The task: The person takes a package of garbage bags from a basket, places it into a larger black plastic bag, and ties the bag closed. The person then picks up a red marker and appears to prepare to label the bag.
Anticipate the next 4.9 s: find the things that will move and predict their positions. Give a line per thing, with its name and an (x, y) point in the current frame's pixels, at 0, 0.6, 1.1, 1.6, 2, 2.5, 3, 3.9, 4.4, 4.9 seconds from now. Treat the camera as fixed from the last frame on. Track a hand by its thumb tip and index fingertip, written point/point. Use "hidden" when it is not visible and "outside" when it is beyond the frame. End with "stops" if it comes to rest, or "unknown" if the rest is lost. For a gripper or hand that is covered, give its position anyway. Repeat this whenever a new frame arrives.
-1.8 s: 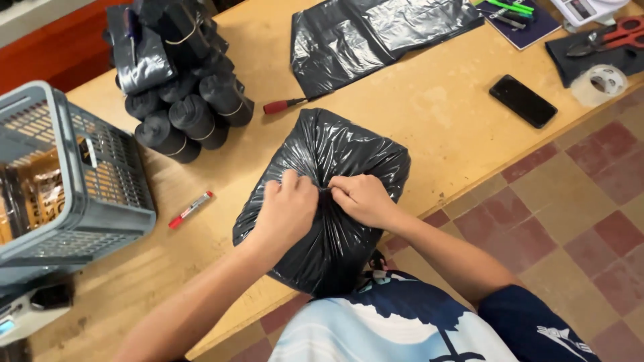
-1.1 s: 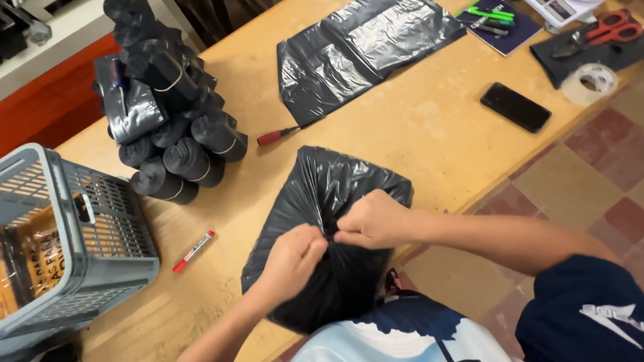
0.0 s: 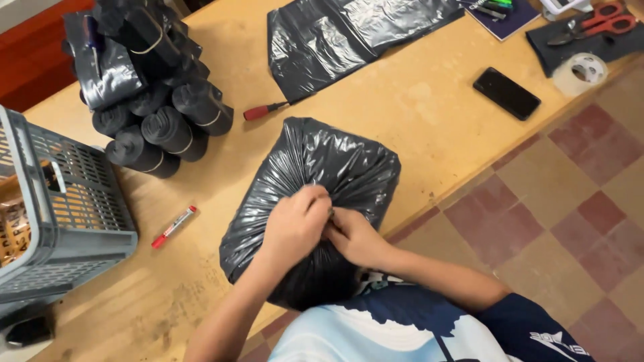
filled black plastic bag: (310, 209) (310, 213) (312, 213) (311, 212) (312, 210) (296, 196) (274, 170) (287, 169) stops
red marker with grey barrel: (177, 224) (177, 224) (177, 224) (177, 224) (177, 224) (177, 224) (177, 224) (177, 224) (177, 224) (190, 223)
red marker cap: (159, 241) (159, 241) (159, 241) (159, 241) (159, 241) (159, 241) (159, 241) (159, 241) (159, 241) (178, 237)
left hand: (328, 206)/(325, 206) (308, 213)/(324, 207) (302, 216)/(306, 211) (284, 186)/(280, 189) (266, 186)/(266, 170) (229, 203)/(234, 198) (216, 219)/(234, 201) (302, 253)/(289, 268) (304, 270)/(301, 262) (180, 238)/(173, 238)
right hand: (322, 223)/(322, 232) (316, 215)/(320, 218) (315, 219)/(320, 222) (328, 232)/(340, 239) (372, 222)/(378, 202) (343, 139)/(329, 150) (312, 105)/(297, 115) (374, 237)/(380, 210) (316, 263)/(320, 246) (307, 268)/(305, 263)

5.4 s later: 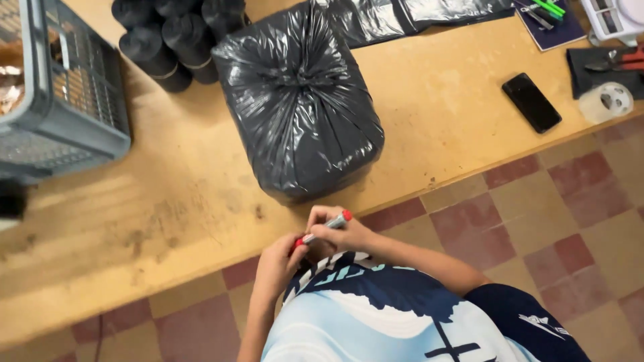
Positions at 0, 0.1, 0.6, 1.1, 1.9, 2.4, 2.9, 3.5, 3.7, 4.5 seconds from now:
red marker with grey barrel: (328, 226) (353, 227) (421, 233) (359, 223) (363, 213) (383, 219) (375, 244) (316, 241) (224, 221) (192, 147)
red marker cap: (300, 243) (324, 247) (379, 274) (339, 271) (334, 272) (337, 262) (359, 273) (300, 269) (226, 251) (192, 170)
left hand: (307, 247)/(307, 240) (330, 249)/(326, 248) (366, 263)/(372, 279) (327, 258)/(343, 268) (321, 259)/(339, 269) (332, 259)/(340, 255) (356, 269)/(362, 266) (303, 267)/(294, 259) (229, 245)/(230, 245) (210, 178)/(189, 176)
right hand: (310, 230)/(311, 232) (334, 229)/(334, 231) (404, 230)/(397, 232) (343, 215)/(338, 208) (347, 206)/(347, 198) (362, 224)/(353, 219) (357, 255)/(355, 254) (344, 251)/(335, 245) (370, 217)/(360, 212) (375, 62)/(375, 52)

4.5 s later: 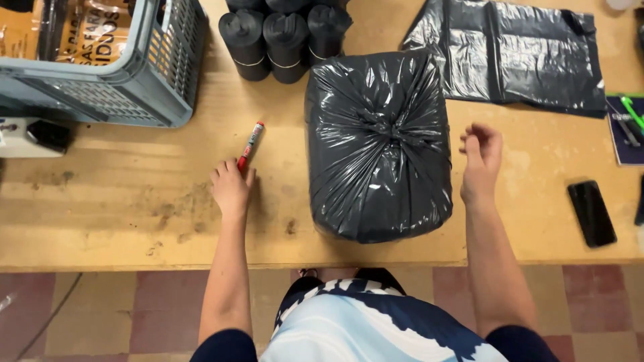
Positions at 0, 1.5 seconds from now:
filled black plastic bag: (379, 146) (402, 188)
left hand: (254, 174)/(235, 165) (341, 241)/(339, 237)
right hand: (471, 135)/(475, 125) (463, 86)/(439, 90)

